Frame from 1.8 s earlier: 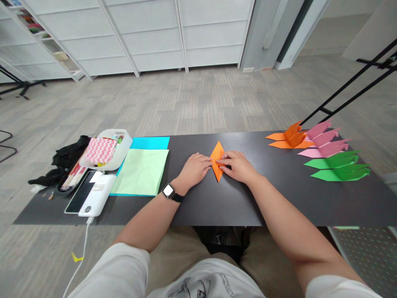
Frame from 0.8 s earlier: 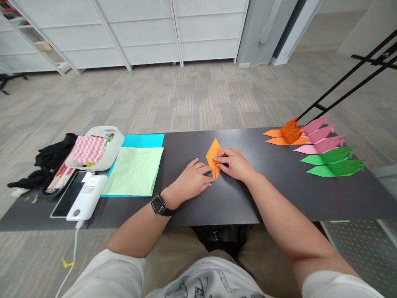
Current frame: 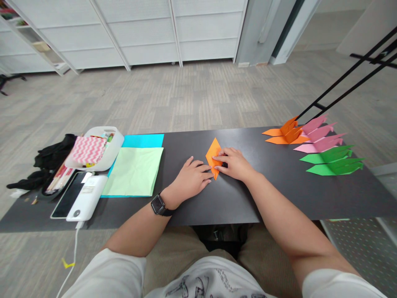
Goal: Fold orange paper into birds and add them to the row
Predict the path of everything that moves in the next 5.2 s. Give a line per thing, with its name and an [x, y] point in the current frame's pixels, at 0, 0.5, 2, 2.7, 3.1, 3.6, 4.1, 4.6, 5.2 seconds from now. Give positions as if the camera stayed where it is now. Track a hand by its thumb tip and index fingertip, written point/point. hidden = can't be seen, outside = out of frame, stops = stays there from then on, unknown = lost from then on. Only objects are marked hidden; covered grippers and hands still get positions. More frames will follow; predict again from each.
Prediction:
left hand: [209, 180]/[214, 177] [207, 174]/[210, 163] [211, 184]/[214, 184] [215, 177]/[218, 172] [212, 174]/[218, 174] [206, 163]/[206, 160] [207, 164]/[209, 166] [211, 174]/[214, 168] [206, 176]/[215, 172]
right hand: [216, 167]/[211, 160] [216, 167]/[212, 159] [216, 167]/[212, 159] [217, 165]/[211, 160] [222, 159]/[218, 156] [222, 161]/[217, 158] [223, 164]/[216, 165] [223, 166]/[214, 166] [225, 162]/[215, 164]

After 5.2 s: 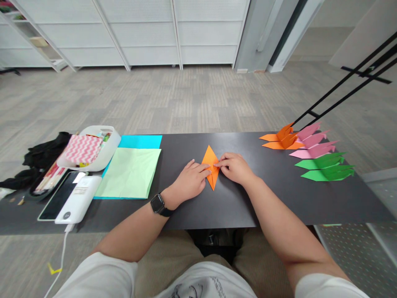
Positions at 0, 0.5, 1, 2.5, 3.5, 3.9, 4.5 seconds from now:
left hand: [204, 179]/[213, 175] [205, 179]/[212, 175] [206, 181]/[212, 175] [207, 174]/[209, 164] [211, 174]/[209, 164] [199, 168]/[206, 161] [208, 175]/[211, 167]
right hand: [222, 166]/[213, 167] [226, 164]/[218, 166] [226, 164]/[216, 164] [219, 163]/[214, 162] [217, 168]/[217, 167] [220, 163]/[215, 159] [220, 163]/[216, 159]

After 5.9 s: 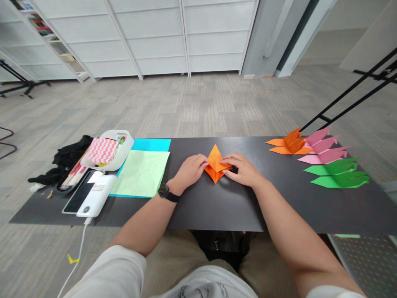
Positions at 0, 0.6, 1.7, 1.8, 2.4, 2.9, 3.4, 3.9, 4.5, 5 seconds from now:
left hand: [207, 164]/[208, 166] [209, 171]/[211, 167] [209, 169]/[211, 166] [209, 169]/[212, 164] [202, 164]/[200, 148] [203, 165]/[207, 164] [204, 165]/[207, 164] [207, 176]/[212, 171] [209, 174]/[208, 150] [217, 179]/[221, 157]
right hand: [224, 171]/[219, 165] [223, 169]/[216, 167] [225, 166]/[219, 163] [225, 164]/[220, 160] [219, 176]/[217, 173] [221, 175]/[215, 168] [226, 166]/[224, 166] [229, 162]/[224, 163] [227, 165]/[222, 166] [225, 165]/[220, 166]

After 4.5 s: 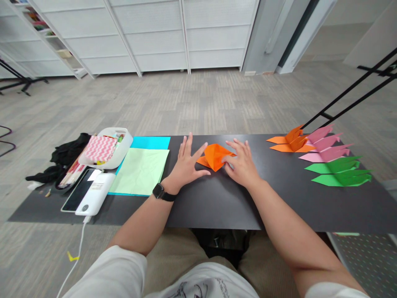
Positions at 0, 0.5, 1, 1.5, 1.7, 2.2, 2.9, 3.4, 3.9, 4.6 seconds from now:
partly folded orange paper: [215, 157] [219, 162] [214, 160] [207, 159] [209, 161] [213, 161] stops
left hand: [209, 172]/[208, 148] [217, 177]/[221, 155] [211, 169]/[215, 157] [199, 163]/[199, 164] [203, 167]/[204, 168] [204, 170]/[214, 171] [208, 176]/[210, 174] [209, 175]/[209, 176] [212, 174]/[210, 176] [208, 170]/[211, 166]
right hand: [227, 163]/[223, 164] [225, 163]/[220, 165] [222, 166]/[210, 165] [226, 164]/[218, 162] [227, 162]/[220, 162] [225, 163]/[217, 160] [225, 167]/[220, 165] [224, 165]/[219, 164] [226, 163]/[220, 157] [227, 160]/[229, 153]

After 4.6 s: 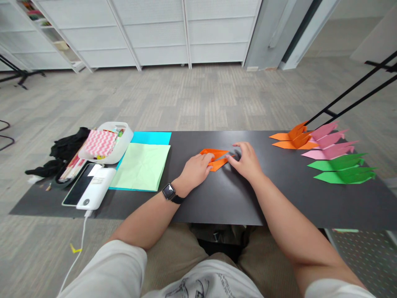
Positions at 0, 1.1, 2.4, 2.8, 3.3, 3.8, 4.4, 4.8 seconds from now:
left hand: [210, 166]/[213, 161] [217, 168]/[214, 166] [216, 169]/[214, 167] [216, 169]/[215, 167] [213, 168]/[213, 167] [213, 169]/[215, 164] [217, 173]/[217, 169] [217, 178]/[218, 167]
right hand: [229, 155]/[231, 148] [218, 166]/[225, 147] [230, 157]/[237, 143] [234, 154]/[239, 142] [234, 156]/[238, 143] [231, 156]/[232, 155] [227, 157]/[223, 154] [226, 154]/[225, 153]

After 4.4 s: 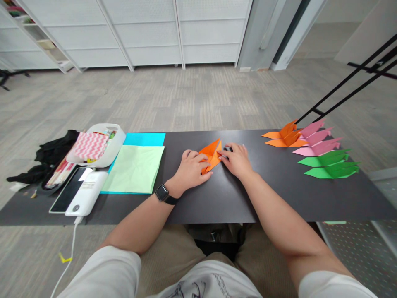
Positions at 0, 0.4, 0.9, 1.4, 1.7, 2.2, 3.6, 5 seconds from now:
partly folded orange paper: [212, 155] [211, 154] [212, 153] [212, 153] [212, 153] [210, 153] [208, 155] [209, 163]
left hand: [212, 173]/[211, 169] [212, 178]/[212, 166] [212, 176]/[213, 168] [205, 172]/[213, 168] [203, 172]/[212, 169] [212, 173]/[215, 167] [200, 163]/[206, 153] [198, 165]/[199, 164]
right hand: [221, 157]/[218, 153] [221, 154]/[220, 153] [218, 160]/[220, 152] [215, 166]/[216, 155] [212, 171]/[215, 155] [216, 162]/[216, 155] [218, 166]/[205, 165] [208, 173]/[206, 173]

